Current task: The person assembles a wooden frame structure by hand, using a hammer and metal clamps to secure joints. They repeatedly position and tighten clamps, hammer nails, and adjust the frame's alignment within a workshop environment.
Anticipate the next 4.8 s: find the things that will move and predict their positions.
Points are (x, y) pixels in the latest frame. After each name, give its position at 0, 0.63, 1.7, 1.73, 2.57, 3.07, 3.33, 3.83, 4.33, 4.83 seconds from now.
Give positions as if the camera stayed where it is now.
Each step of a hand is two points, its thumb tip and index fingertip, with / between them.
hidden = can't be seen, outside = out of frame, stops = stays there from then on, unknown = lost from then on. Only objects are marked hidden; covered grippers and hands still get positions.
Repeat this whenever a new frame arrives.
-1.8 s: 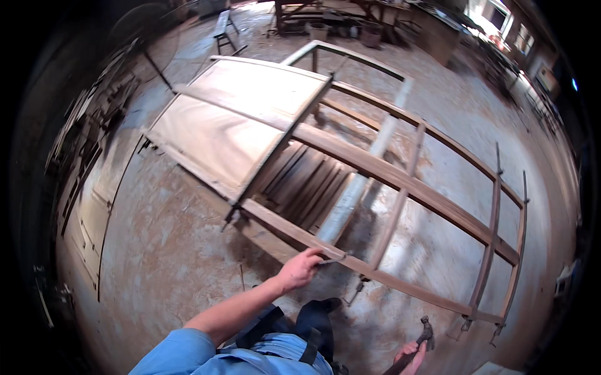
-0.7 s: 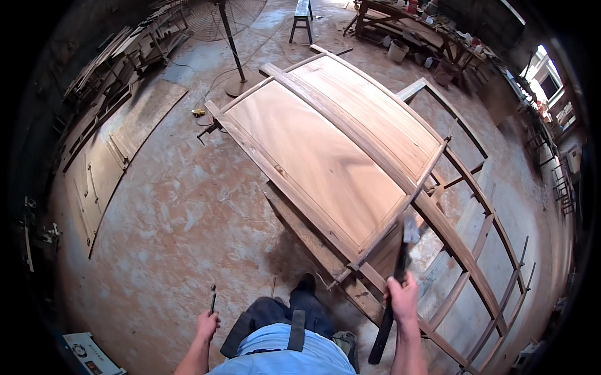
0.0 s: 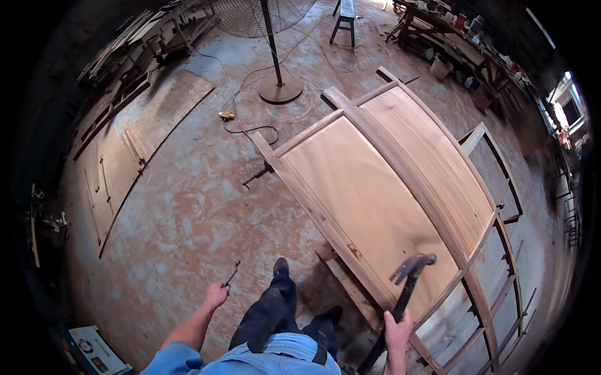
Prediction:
claw hammer with dark handle: (398, 309) (414, 285) (429, 302) (423, 303) (334, 319) (353, 313) (407, 309) hidden hidden hidden
metal ring wrench: (229, 278) (260, 212) (339, 157) (339, 156) (339, 157) (340, 154) (341, 152) (300, 144) hidden hidden
left hand: (228, 287)/(228, 289) (252, 231)/(251, 227) (309, 178)/(315, 160) (308, 178)/(314, 160) (312, 175)/(318, 159) (310, 178)/(317, 163) (313, 173)/(318, 167) (310, 171)/(308, 169) (175, 275)/(176, 277) (152, 294)/(157, 296)
right hand: (387, 313)/(392, 312) (415, 271)/(415, 278) (429, 286)/(432, 292) (424, 287)/(428, 293) (323, 309)/(339, 309) (348, 306)/(360, 308) (412, 293)/(416, 299) (431, 260)/(440, 263) (243, 172)/(255, 169) (185, 181)/(192, 185)

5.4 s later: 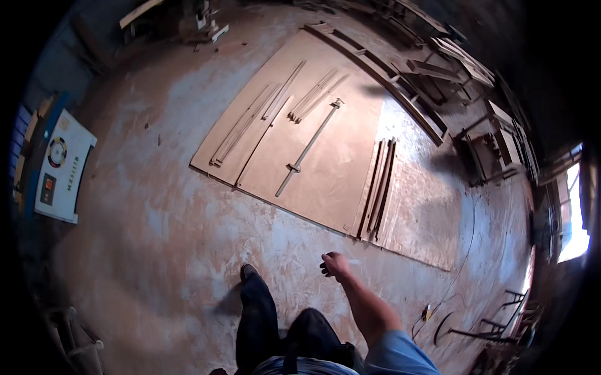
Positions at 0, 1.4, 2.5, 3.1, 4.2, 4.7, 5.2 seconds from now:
long metal bar clamp: (309, 146) (314, 150) outside outside hidden hidden outside
left hand: (220, 367)/(221, 370) (199, 348)/(200, 350) (324, 331)/(325, 321) outside unknown
right hand: (324, 256)/(322, 260) (296, 188)/(293, 193) outside outside outside outside outside

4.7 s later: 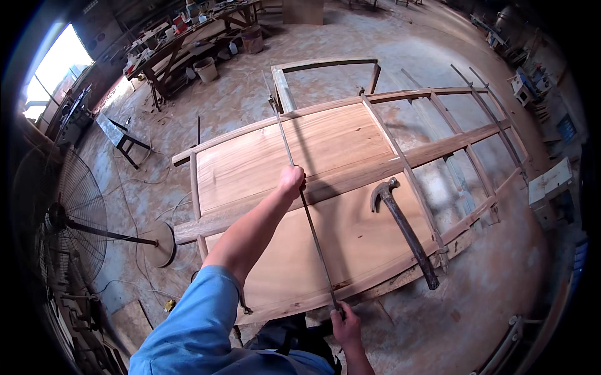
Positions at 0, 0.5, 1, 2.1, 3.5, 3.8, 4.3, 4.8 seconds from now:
long metal bar clamp: (300, 192) (311, 209) (315, 225) (325, 244) (316, 237) (316, 228) stops
left hand: (301, 172)/(303, 173) (304, 181)/(303, 188) (345, 293)/(345, 291) (345, 293)/(342, 290) (334, 259)/(321, 275) (335, 264)/(325, 274) stops
right hand: (331, 311)/(337, 304) (339, 304)/(342, 297) (353, 314)/(364, 302) (352, 328)/(344, 323) (356, 322)/(363, 315) (340, 330)/(338, 325) (350, 330)/(353, 330) (360, 321)/(363, 314)

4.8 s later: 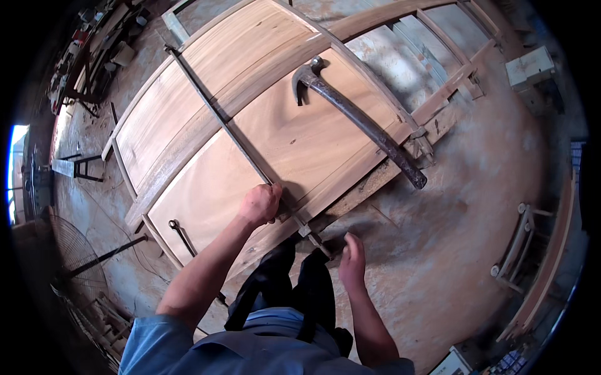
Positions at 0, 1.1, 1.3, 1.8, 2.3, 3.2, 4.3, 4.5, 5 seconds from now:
long metal bar clamp: (246, 155) (263, 173) (245, 151) (247, 155) (248, 153) (245, 155) (240, 144) (241, 144) (244, 140)
left hand: (278, 191)/(274, 201) (279, 198)/(277, 201) (281, 197)/(277, 200) (281, 189)/(277, 193) (280, 187)/(277, 194) (276, 199)/(273, 198) (284, 199)/(279, 198) (285, 198)/(280, 198) (291, 191)/(289, 200)
right hand: (342, 246)/(344, 236) (310, 279)/(317, 266) (318, 271)/(323, 270) (352, 240)/(342, 253) (333, 247)/(349, 236) (312, 251)/(328, 255) (334, 239)/(328, 261) (338, 245)/(326, 259) (346, 243)/(332, 257)

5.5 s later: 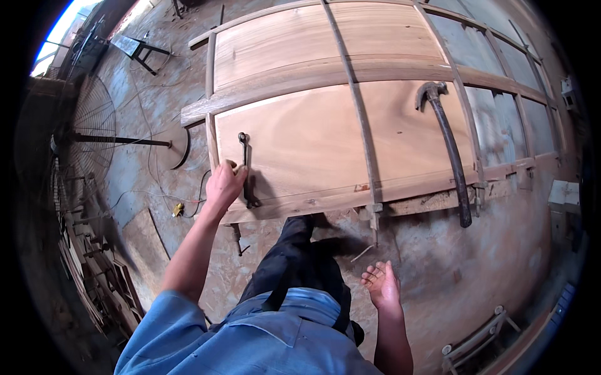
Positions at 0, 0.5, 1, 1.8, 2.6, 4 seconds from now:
metal ring wrench: (246, 171) (313, 228) (366, 295) (377, 277) (395, 236) (378, 247)
long metal bar clamp: (363, 127) (363, 127) (363, 127) (363, 127) (360, 126) (354, 111)
left hand: (243, 168)/(233, 167) (312, 241)/(309, 236) (328, 283)/(327, 276) (327, 245)/(327, 239) (366, 230)/(370, 223) (364, 232)/(372, 224)
right hand: (391, 261)/(378, 265) (367, 282)/(363, 276) (366, 282)/(356, 288) (370, 271)/(370, 270) (406, 227)/(407, 227) (379, 238)/(380, 242)

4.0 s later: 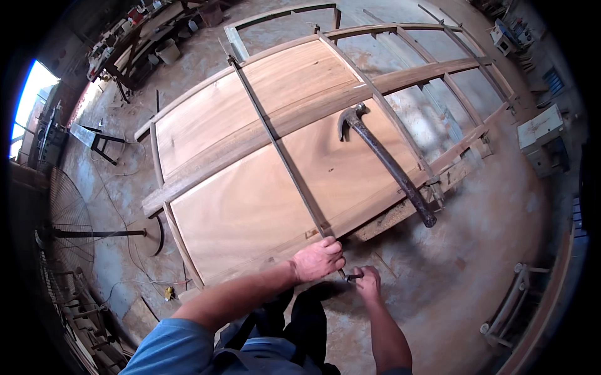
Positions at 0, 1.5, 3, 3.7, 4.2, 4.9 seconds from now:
claw hammer with dark handle: (389, 162) (378, 275) (252, 360) (362, 274) (284, 361) (210, 344)
metal ring wrench: (357, 277) (178, 269) (193, 253) (183, 261) (186, 262) (195, 259)
left hand: (331, 270)/(336, 260) (182, 267)/(182, 275) (198, 247)/(203, 249) (191, 247)/(193, 254) (196, 245)/(196, 255) (203, 248)/(210, 249)
right hand: (356, 268)/(358, 271) (367, 295)/(365, 289) (292, 335)/(276, 336) (396, 246)/(380, 253) (331, 352)/(307, 351) (248, 328)/(234, 333)

